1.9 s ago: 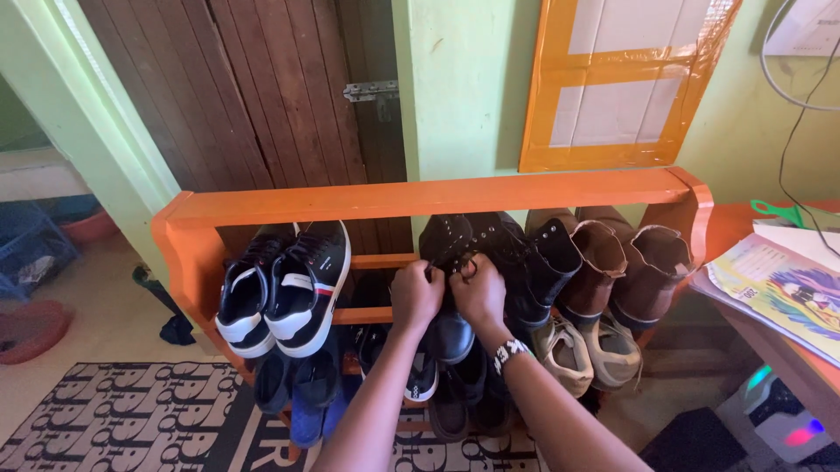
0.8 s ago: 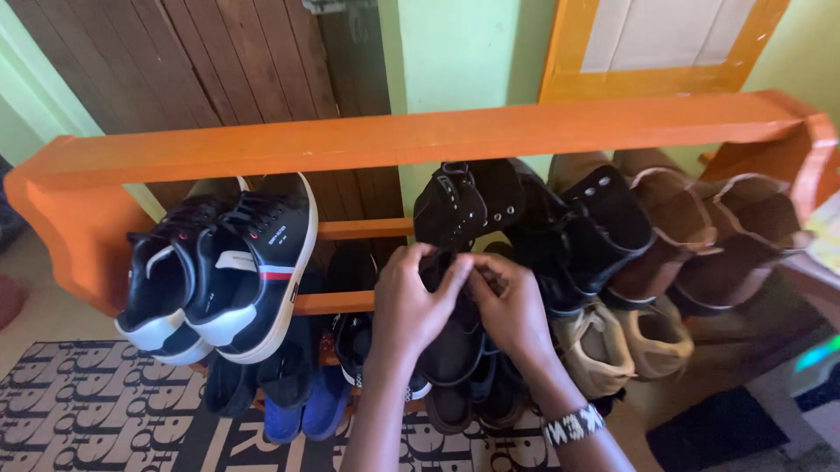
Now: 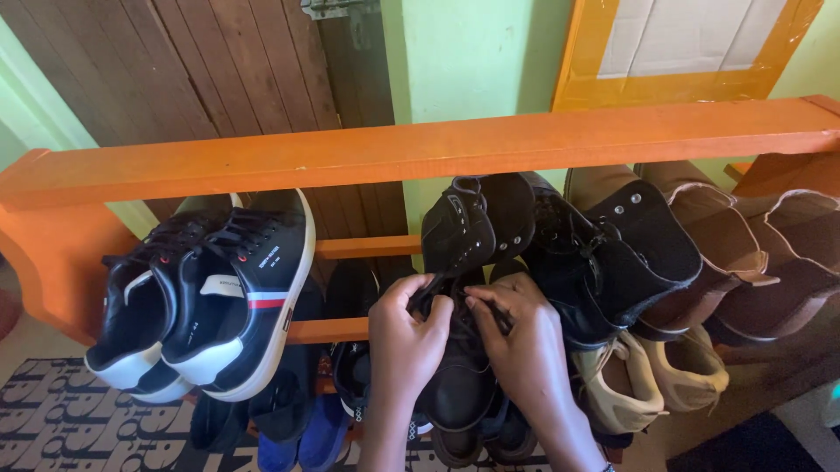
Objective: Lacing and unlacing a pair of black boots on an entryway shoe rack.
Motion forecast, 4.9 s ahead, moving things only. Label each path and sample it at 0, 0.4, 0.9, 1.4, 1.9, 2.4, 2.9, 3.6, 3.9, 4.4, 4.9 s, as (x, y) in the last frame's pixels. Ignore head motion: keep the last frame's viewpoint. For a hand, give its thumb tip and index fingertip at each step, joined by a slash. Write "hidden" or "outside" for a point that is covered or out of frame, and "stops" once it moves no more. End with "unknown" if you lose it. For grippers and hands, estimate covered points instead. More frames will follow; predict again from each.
left hand: (444, 295)/(441, 283) (453, 290)/(439, 281) (464, 292)/(438, 279) (442, 286)/(434, 282) (445, 290)/(437, 287) (409, 282)/(406, 279) (420, 285)/(417, 281) (465, 311)/(440, 292) (457, 313)/(437, 292) (437, 299)/(429, 289) (442, 302)/(445, 284)
right hand: (475, 304)/(473, 290) (475, 298)/(475, 285) (480, 287)/(480, 282) (484, 294)/(503, 276) (485, 296)/(504, 278) (486, 296)/(503, 278) (484, 295)/(501, 277) (480, 298)/(475, 283) (474, 304)/(474, 289) (475, 294)/(478, 293) (478, 291)/(483, 289)

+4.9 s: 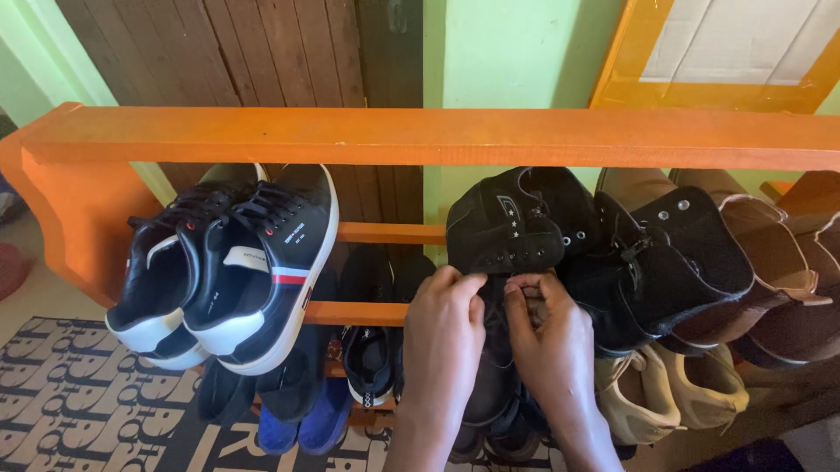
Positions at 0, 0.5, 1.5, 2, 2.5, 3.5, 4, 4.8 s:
black shoelace: (496, 291) (495, 287) (503, 283) (496, 280) (540, 269) (518, 274) (486, 259) (517, 289)
left hand: (473, 297)/(477, 280) (480, 286)/(476, 278) (493, 283)/(494, 290) (485, 274)/(480, 267) (536, 315)/(511, 268) (498, 271)/(498, 245) (513, 309)/(471, 240) (522, 313)/(499, 253)
right hand: (512, 289)/(516, 288) (506, 289)/(510, 281) (494, 291)/(494, 280) (497, 286)/(492, 281) (571, 265)/(566, 258) (518, 295)/(505, 256) (514, 278)/(506, 277) (569, 271)/(547, 276)

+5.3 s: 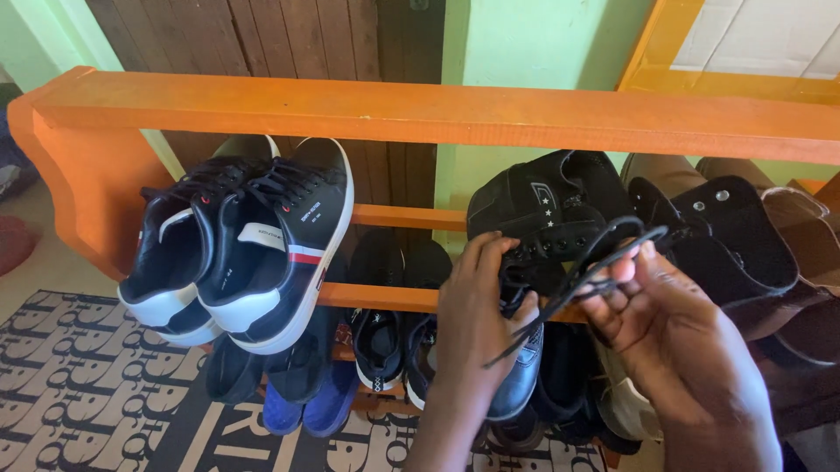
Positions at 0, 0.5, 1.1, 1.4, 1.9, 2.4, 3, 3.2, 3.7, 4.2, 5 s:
black shoelace: (588, 269) (581, 261) (581, 257) (569, 253) (572, 285) (547, 282) (503, 283) (500, 279) (538, 266) (555, 264) (516, 275)
left hand: (541, 301)/(509, 243) (531, 312)/(500, 241) (532, 311)/(496, 239) (528, 308)/(503, 235) (533, 316)/(542, 297) (516, 293)/(511, 278) (401, 236)/(420, 237) (413, 237)/(423, 235) (564, 311)/(557, 285) (585, 323)/(595, 303) (464, 236)/(476, 232)
right hand: (648, 256)/(626, 275) (619, 259)/(593, 267) (610, 257)/(609, 251) (577, 256)/(557, 263) (646, 249)/(618, 243) (619, 253)/(608, 241) (686, 256)/(688, 238) (676, 256)/(672, 243) (522, 320)/(528, 226) (597, 264)/(574, 247) (679, 236)/(627, 252)

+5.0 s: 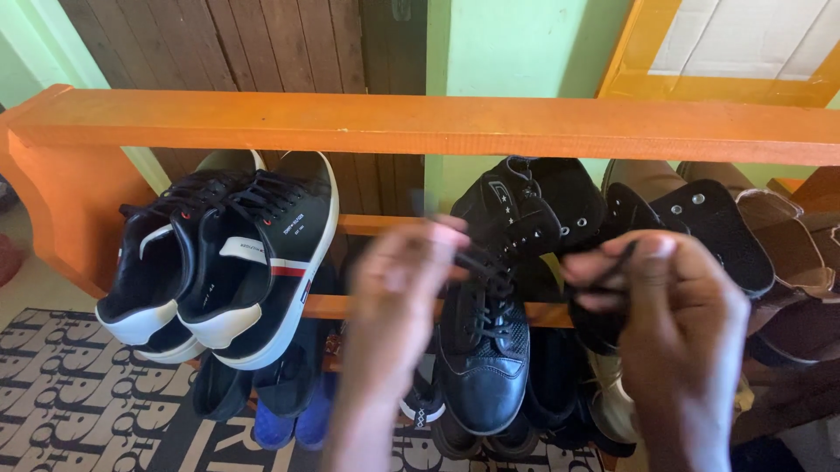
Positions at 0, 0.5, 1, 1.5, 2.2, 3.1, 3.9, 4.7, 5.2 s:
black lace-up boot: (495, 288) (495, 288) (495, 288) (495, 288) (495, 288) (491, 284) (509, 278) stops
black shoelace: (496, 278) (481, 276) (479, 275) (469, 274) (487, 305) (491, 301) (489, 292) stops
left hand: (445, 242)/(457, 237) (346, 228)/(351, 226) (278, 215)/(304, 229) (295, 245)/(295, 248) (408, 264)/(412, 268) (447, 273)/(460, 268) (466, 257)/(458, 249) (476, 261)/(471, 248) (480, 266)/(472, 255)
right hand: (649, 235)/(602, 252) (661, 246)/(646, 250) (608, 259)/(601, 227) (614, 266)/(588, 256) (571, 282)/(558, 267) (523, 301)/(521, 302) (516, 283)/(508, 277) stops

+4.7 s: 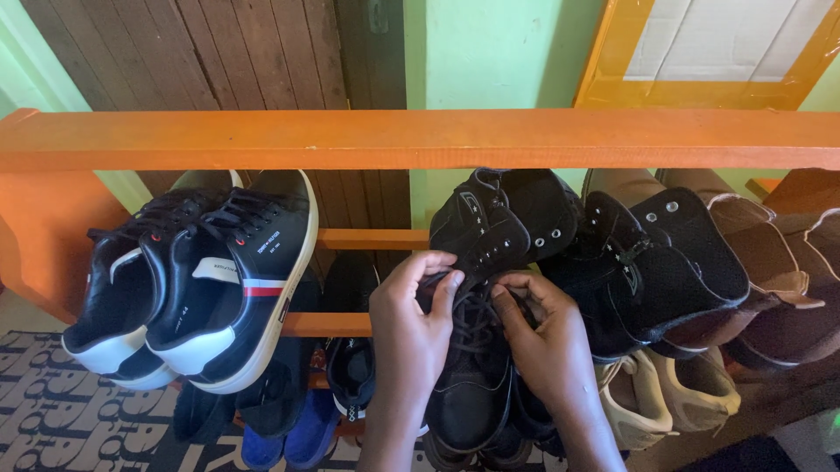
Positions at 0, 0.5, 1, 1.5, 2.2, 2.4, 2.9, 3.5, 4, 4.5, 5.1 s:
black lace-up boot: (478, 302) (476, 300) (478, 301) (486, 297) (487, 295) (486, 296) (482, 298) (490, 303) (477, 349) outside hidden
black shoelace: (472, 308) (472, 306) (475, 304) (482, 300) (489, 305) (490, 303) (475, 307) (479, 313) (471, 342) outside outside
left hand: (457, 274)/(452, 261) (461, 279)/(452, 268) (477, 288)/(460, 281) (485, 303)/(466, 288) (477, 295)/(460, 293) (475, 289)/(463, 289) (449, 282)/(422, 272) (465, 297)/(465, 277) (460, 345)/(466, 328) outside outside
right hand: (495, 295)/(494, 289) (494, 294)/(493, 287) (494, 291)/(493, 288) (495, 299)/(495, 307) (501, 299)/(525, 283) (501, 297)/(535, 283) (498, 301)/(495, 267) (493, 311)/(493, 295) (484, 346)/(485, 333) outside outside

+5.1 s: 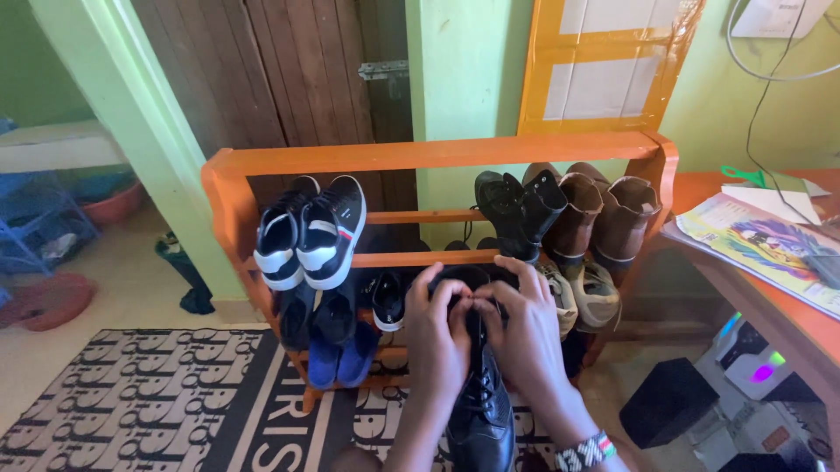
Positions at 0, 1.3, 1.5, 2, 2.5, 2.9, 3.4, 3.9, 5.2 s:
black lace-up boot: (478, 374) (472, 433) (474, 432) (474, 443) (468, 431) (468, 406) (469, 395) (456, 365) (445, 228)
black shoelace: (475, 321) (483, 314) (485, 314) (473, 314) (467, 318) (468, 317) (467, 291) (453, 267) (462, 177)
left hand: (460, 301)/(461, 293) (489, 295)/(491, 289) (495, 295)/(492, 286) (475, 293)/(475, 300) (468, 295)/(472, 309) (460, 285)/(465, 293) (468, 260)/(473, 265) (439, 314)/(365, 316) (424, 197)/(420, 198)
right hand: (481, 302)/(483, 292) (483, 318)/(483, 296) (480, 318)/(477, 309) (474, 313)/(476, 316) (471, 321)/(469, 320) (468, 315)/(466, 315) (467, 284)/(468, 279) (458, 235)/(456, 247) (474, 156)/(467, 166)

